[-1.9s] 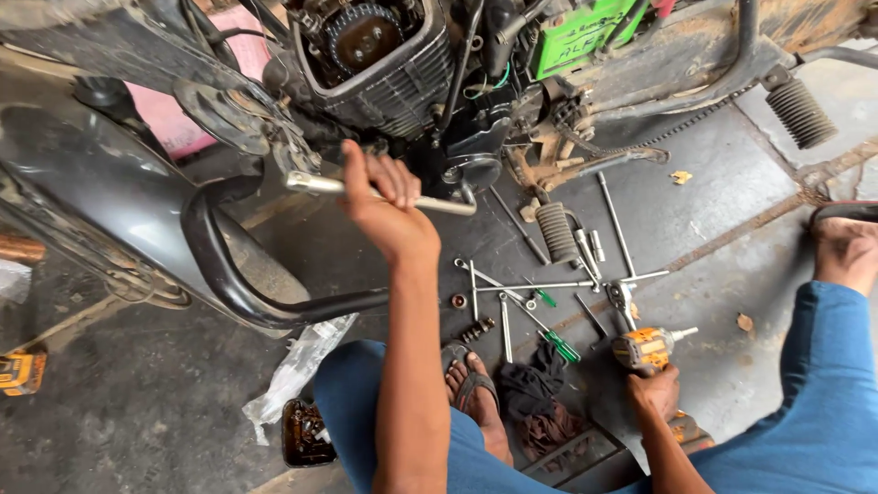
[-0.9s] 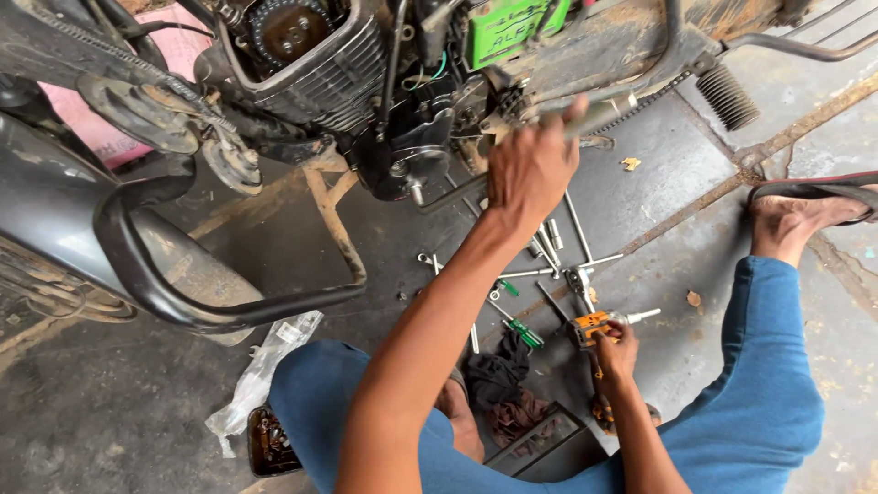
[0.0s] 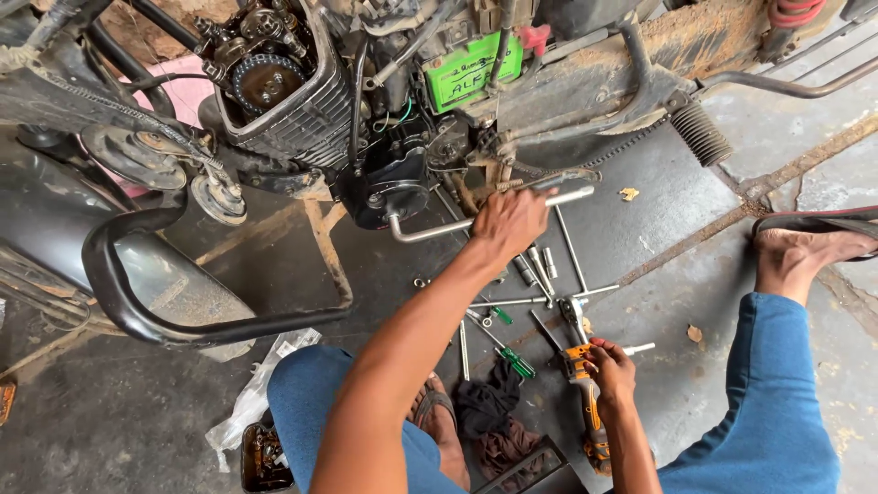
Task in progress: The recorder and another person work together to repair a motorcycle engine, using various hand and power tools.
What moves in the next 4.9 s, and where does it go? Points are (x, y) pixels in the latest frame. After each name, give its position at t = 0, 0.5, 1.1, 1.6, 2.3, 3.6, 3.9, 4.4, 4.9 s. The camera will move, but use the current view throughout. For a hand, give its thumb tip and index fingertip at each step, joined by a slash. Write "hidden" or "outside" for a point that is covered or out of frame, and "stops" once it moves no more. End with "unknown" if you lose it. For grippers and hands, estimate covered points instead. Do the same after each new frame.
L-shaped steel socket wrench: (487, 220) (477, 200) (479, 204) (474, 205) (489, 190) (525, 204) (530, 201) stops
T-handle socket wrench: (569, 247) (569, 247) (569, 247) (555, 239) (662, 240) hidden (452, 195) (384, 173) (373, 183)
left hand: (540, 204)/(530, 210) (527, 168)/(518, 182) (528, 188)/(521, 184) (537, 182)/(518, 170) (544, 189)/(533, 159) (557, 224)/(554, 174) (564, 230)/(557, 174) (557, 214)/(554, 175) (572, 198)/(563, 179)
right hand: (595, 348)/(591, 342) (593, 348)/(589, 343) (595, 332)/(591, 331) (576, 276)/(580, 279) (705, 231)/(652, 246) unknown

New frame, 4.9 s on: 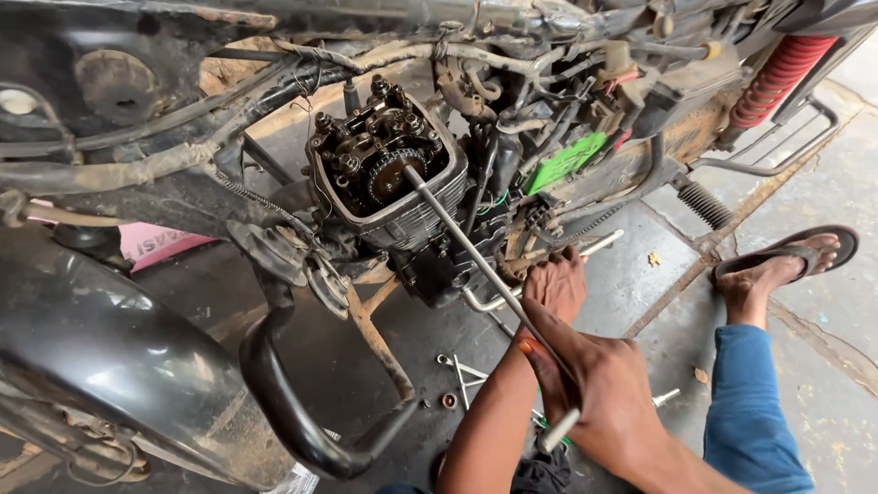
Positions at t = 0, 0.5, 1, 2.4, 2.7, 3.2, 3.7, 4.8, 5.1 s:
L-shaped steel socket wrench: (540, 274) (545, 280) (548, 273) (526, 281) (416, 315) (374, 333) (406, 307) (531, 277) (532, 273)
T-handle socket wrench: (491, 274) (483, 272) (489, 275) (685, 390) (688, 392) (672, 403) (647, 412) (511, 356) (417, 334)
left hand: (580, 266)/(567, 248) (573, 276)/(567, 247) (576, 271)/(570, 252) (572, 253)/(570, 249) (361, 324)/(407, 316) (296, 344)/(342, 348) (391, 275)/(404, 309) (598, 248)/(562, 238) (591, 247)/(558, 239)
right hand: (533, 352)/(530, 302) (526, 354)/(528, 313) (517, 347)/(522, 309) (715, 431)/(699, 424) (722, 441)/(703, 429) (702, 447)/(686, 431) (678, 452)/(668, 442) (560, 413)/(554, 368) (457, 390)/(452, 338)

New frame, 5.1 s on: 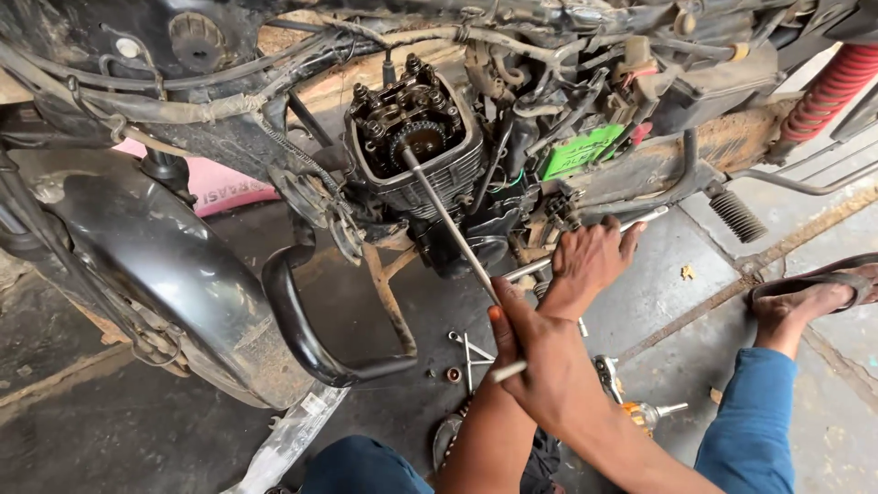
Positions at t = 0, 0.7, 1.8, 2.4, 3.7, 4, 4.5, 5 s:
L-shaped steel socket wrench: (576, 250) (570, 246) (584, 231) (566, 232) (574, 210) (586, 195) (574, 192) (489, 189)
T-handle socket wrench: (469, 255) (454, 250) (559, 259) (695, 353) (664, 296) stops
left hand: (639, 227)/(606, 220) (635, 218)/(603, 217) (641, 217)/(610, 206) (607, 228)/(596, 201) (469, 225)/(488, 229) (476, 232)/(498, 231) (471, 230)/(493, 232) (483, 235)/(492, 234)
right hand: (496, 322)/(496, 279) (478, 326)/(482, 281) (606, 338)/(578, 331) (687, 354)/(679, 364) (646, 197)/(608, 185) (628, 139)/(624, 177) (603, 133)/(605, 169) (471, 160)/(482, 200)

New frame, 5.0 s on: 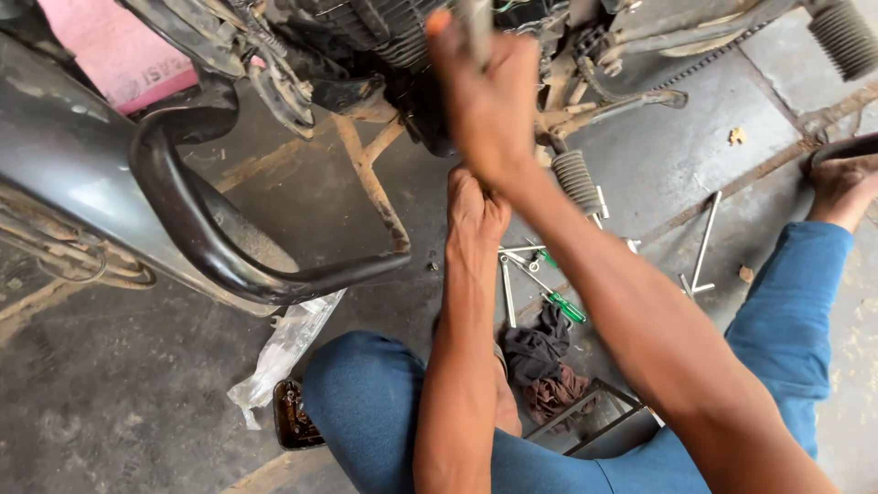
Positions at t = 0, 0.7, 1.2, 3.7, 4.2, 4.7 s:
L-shaped steel socket wrench: (477, 75) (545, 76) (468, 124) (518, 174) (521, 163) (507, 167)
left hand: (479, 138)/(489, 137) (472, 129)/(496, 131) (444, 128)/(458, 139) unknown
right hand: (435, 34)/(460, 99) outside/(576, 33) (465, 97)/(461, 115) (532, 146)/(510, 168) (532, 148)/(511, 162) (535, 154)/(509, 167)

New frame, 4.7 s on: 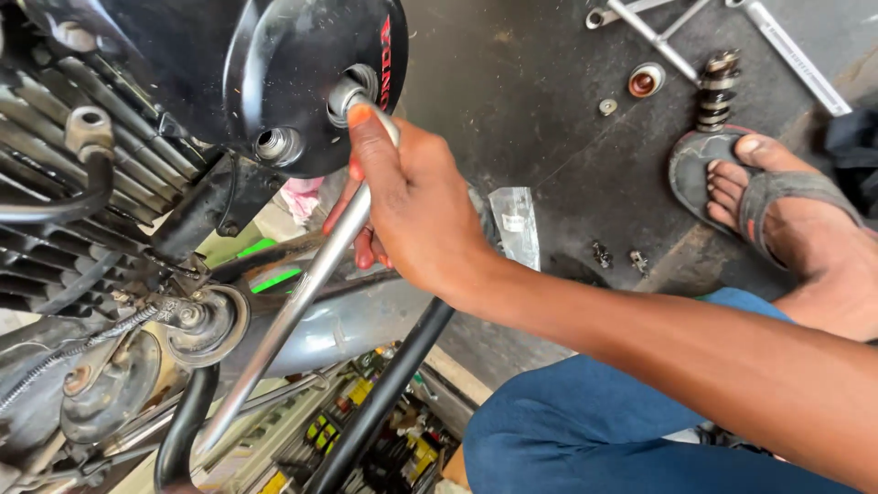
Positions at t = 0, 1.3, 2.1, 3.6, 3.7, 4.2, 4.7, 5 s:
L-shaped steel socket wrench: (313, 279) (319, 284) (305, 295) (276, 315) (294, 319) (320, 316) (251, 306) (209, 314)
left hand: (312, 401)/(219, 369) (294, 338)/(297, 341) (279, 342)/(279, 349) (193, 475)/(184, 425) (188, 464)/(189, 427) (215, 464)/(200, 442) (188, 474)/(189, 443) (140, 490)/(125, 455)
right hand: (359, 114)/(360, 179) (325, 130)/(323, 205) (316, 119)/(320, 207) (100, 180)/(160, 235) (99, 183)/(160, 236) (121, 185)/(166, 231) (122, 165)/(180, 224) (97, 166)/(163, 236)

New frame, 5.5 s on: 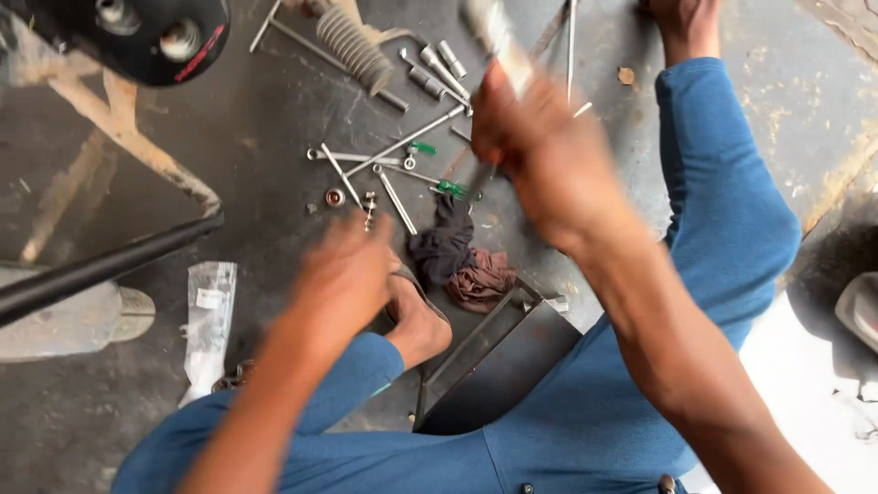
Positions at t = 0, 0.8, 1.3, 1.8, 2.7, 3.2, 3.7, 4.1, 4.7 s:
L-shaped steel socket wrench: (501, 123) (513, 249) (551, 246) stops
brown rag: (480, 280) (485, 286) (537, 206) (604, 207) (652, 254) (549, 289) (467, 343) outside hidden
left hand: (385, 275)/(386, 239) (472, 288)/(480, 275) (507, 201)/(521, 195) (521, 175)/(526, 153) (528, 187)/(557, 192) (543, 287)/(547, 239) (323, 370)/(209, 336) unknown
right hand: (492, 89)/(480, 112) (488, 187)/(486, 181) (508, 188)/(511, 182) (539, 184)/(519, 184) (550, 211)/(560, 170) (569, 189)/(548, 201) (481, 280)/(487, 256) (277, 275)/(284, 247) outside

